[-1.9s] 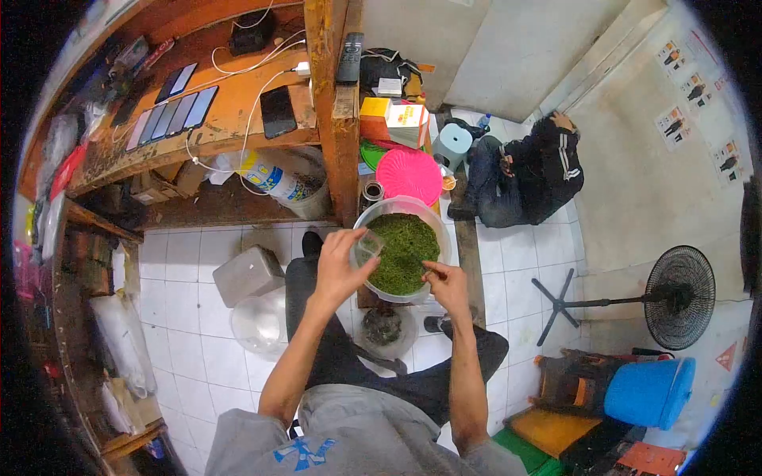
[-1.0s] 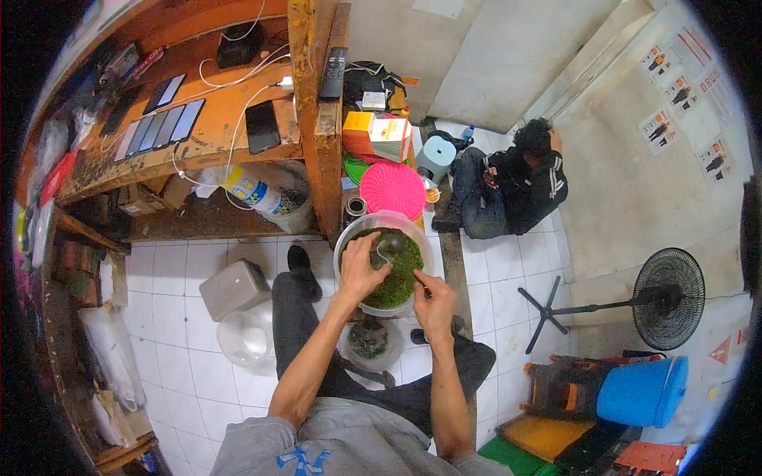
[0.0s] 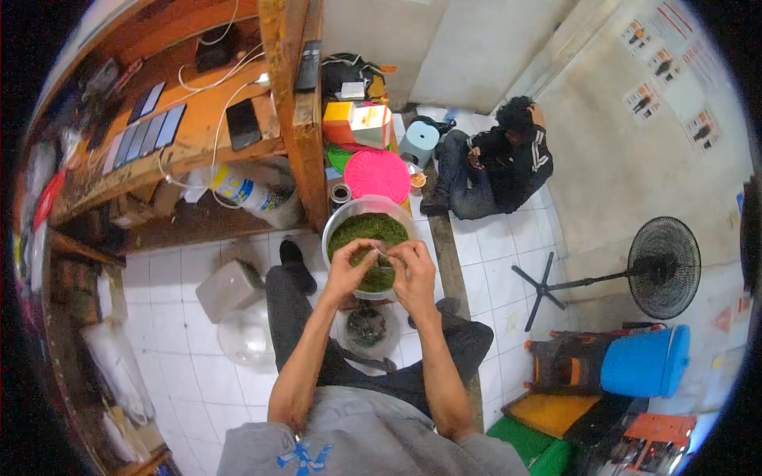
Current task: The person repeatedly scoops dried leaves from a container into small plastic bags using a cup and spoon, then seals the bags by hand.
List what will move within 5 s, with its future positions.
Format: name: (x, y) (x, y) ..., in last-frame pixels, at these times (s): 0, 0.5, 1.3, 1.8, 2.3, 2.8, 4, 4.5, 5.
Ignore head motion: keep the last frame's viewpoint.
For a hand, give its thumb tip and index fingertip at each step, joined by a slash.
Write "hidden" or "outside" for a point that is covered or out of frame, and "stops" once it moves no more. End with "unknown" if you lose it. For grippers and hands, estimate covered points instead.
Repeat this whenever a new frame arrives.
small clear plastic bag: (377, 258) (388, 275) (386, 323) hidden hidden hidden hidden hidden hidden
small clear plastic bag: hidden hidden hidden hidden (404, 277) (432, 272) (397, 335) (391, 338) (397, 320)
left hand: (376, 255)/(374, 236) (384, 268)/(383, 270) (377, 306)/(374, 308) (345, 329)/(339, 312) (350, 341)/(347, 329) (379, 339)/(378, 333) (395, 335)/(392, 338) (385, 340)/(380, 336) (379, 316)/(375, 289)
right hand: (393, 260)/(392, 255) (400, 281)/(407, 268) (397, 321)/(406, 312) (413, 296)/(424, 287) (408, 276)/(411, 272) (437, 272)/(441, 273) (404, 339)/(406, 325) (391, 339)/(391, 323) (414, 325)/(417, 311)

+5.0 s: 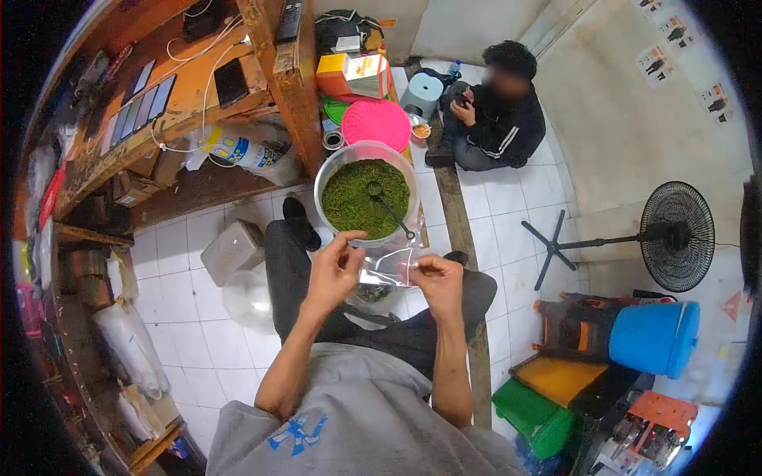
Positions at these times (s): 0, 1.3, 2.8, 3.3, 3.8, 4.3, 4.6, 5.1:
black long-handled spoon: (388, 207) (352, 218) (397, 195) (393, 193) (384, 196) (377, 199) stops
small clear plastic bag: (387, 265) (308, 254) (351, 186) (358, 191) (365, 188) (382, 217) (386, 228) (381, 244)
left hand: (367, 261)/(362, 232) (323, 267)/(305, 235) (361, 198)/(348, 172) (370, 200)/(356, 174) (372, 203)/(344, 169) (379, 216)/(380, 212) (380, 220)/(380, 220) (379, 236)/(379, 237)
right hand: (406, 272)/(409, 257) (364, 226)/(367, 222) (410, 216)/(409, 205) (406, 221)/(405, 207) (370, 197)/(371, 189) (393, 220)/(395, 210) (399, 231)/(407, 213) (390, 240)/(400, 222)

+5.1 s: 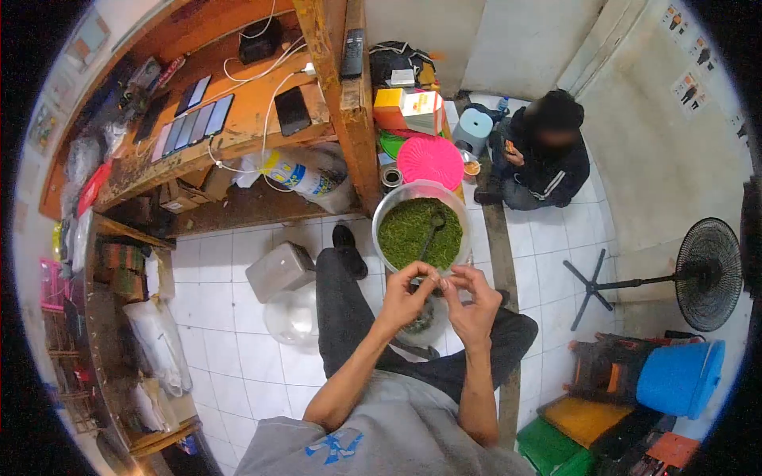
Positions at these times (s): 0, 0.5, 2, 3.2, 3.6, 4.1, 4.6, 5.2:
small clear plastic bag: (438, 286) (427, 312) hidden hidden hidden hidden hidden hidden
small clear plastic bag: hidden hidden (468, 290) (442, 310) (436, 296) (441, 300) (437, 306) (428, 313)
left hand: (437, 278)/(436, 278) (419, 299)/(417, 299) (460, 300)/(460, 300) (439, 315)/(429, 315) (432, 290)/(423, 270) (419, 293)/(413, 264) (424, 300)/(418, 266) (431, 327)/(438, 293)
right hand: (447, 282)/(458, 266) (440, 312)/(444, 301) (471, 299)/(470, 298) (451, 317)/(453, 301) (455, 300)/(456, 292) (464, 302)/(464, 296) (451, 319)/(448, 305) (437, 316)/(437, 299)

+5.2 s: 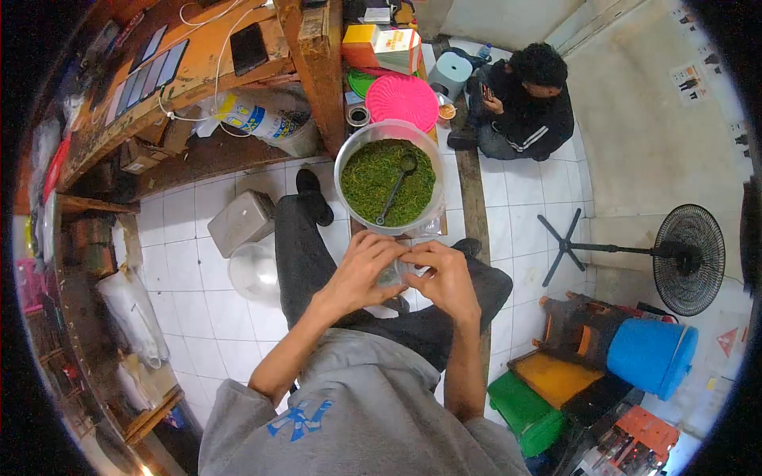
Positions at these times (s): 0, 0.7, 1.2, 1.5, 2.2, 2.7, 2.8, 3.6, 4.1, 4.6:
black long-handled spoon: (396, 188) (391, 177) (383, 207) (405, 201) (421, 184) (412, 184) (410, 184) (396, 185) stops
small clear plastic bag: (396, 271) (330, 245) (316, 230) (345, 188) (383, 176) (389, 165) (386, 175) (397, 198) (393, 271) hidden
left hand: (400, 287)/(408, 249) (344, 260)/(328, 226) (329, 244)/(311, 211) (352, 201)/(338, 168) (393, 186)/(383, 151) (397, 188)/(366, 137) (393, 190)/(356, 140) (393, 185)/(396, 184) (387, 262)/(381, 243) (358, 273)/(355, 257)
right hand: (407, 274)/(407, 255) (406, 193)/(407, 189) (392, 213)/(389, 209) (414, 210)/(411, 206) (433, 208)/(434, 196) (400, 171)/(400, 162) (402, 176)/(401, 168) (408, 194)/(423, 173) (408, 275)/(413, 265) (426, 222)/(437, 220)

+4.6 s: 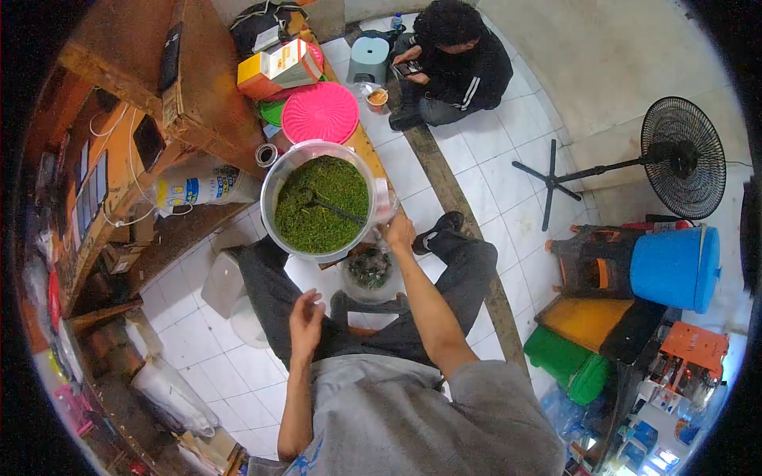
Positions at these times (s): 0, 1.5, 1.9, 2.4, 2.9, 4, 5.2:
black long-handled spoon: (331, 208) (331, 208) (331, 208) (331, 208) (331, 208) (314, 211) hidden
small clear plastic bag: hidden (357, 262) (341, 277) (338, 283) (337, 292) (254, 243) (298, 207)
left hand: (321, 306)/(314, 290) (351, 276)/(351, 277) (341, 284)/(338, 285) (323, 280)/(309, 254) (344, 308)/(331, 272) (270, 253)/(243, 231) (308, 213)/(284, 186)
right hand: (383, 223)/(394, 215) (361, 277)/(363, 269) (353, 285)/(350, 276) (360, 277)/(359, 268) (344, 298)/(337, 277) (324, 220)/(325, 218) (316, 208)/(313, 200)

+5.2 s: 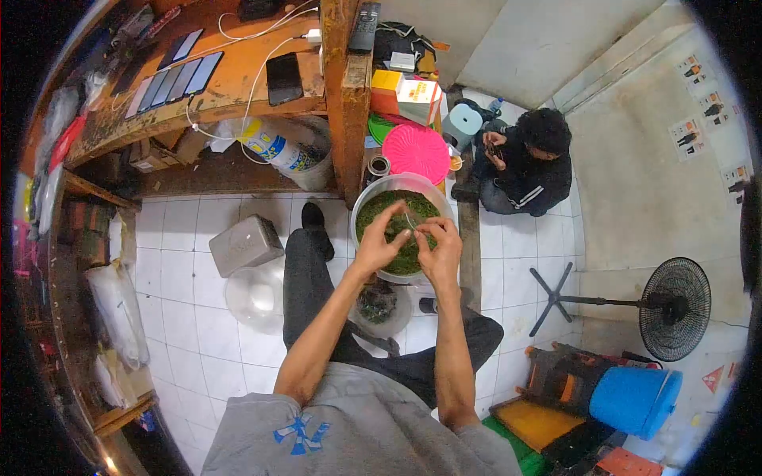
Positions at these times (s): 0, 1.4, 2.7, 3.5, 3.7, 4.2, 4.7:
small clear plastic bag: hidden (431, 279) (483, 380) (470, 366) (463, 356) hidden hidden
left hand: (411, 236)/(402, 203) (370, 311)/(367, 290) (488, 377)/(491, 374) (466, 363)/(464, 360) (465, 355)/(459, 352) (443, 357)/(437, 354) (437, 355)/(433, 353)
right hand: (422, 236)/(422, 228) (426, 290)/(435, 286) (478, 381)/(477, 381) (465, 377)/(470, 369) (461, 365)/(465, 361) (428, 352)/(436, 349) (424, 351)/(431, 349)

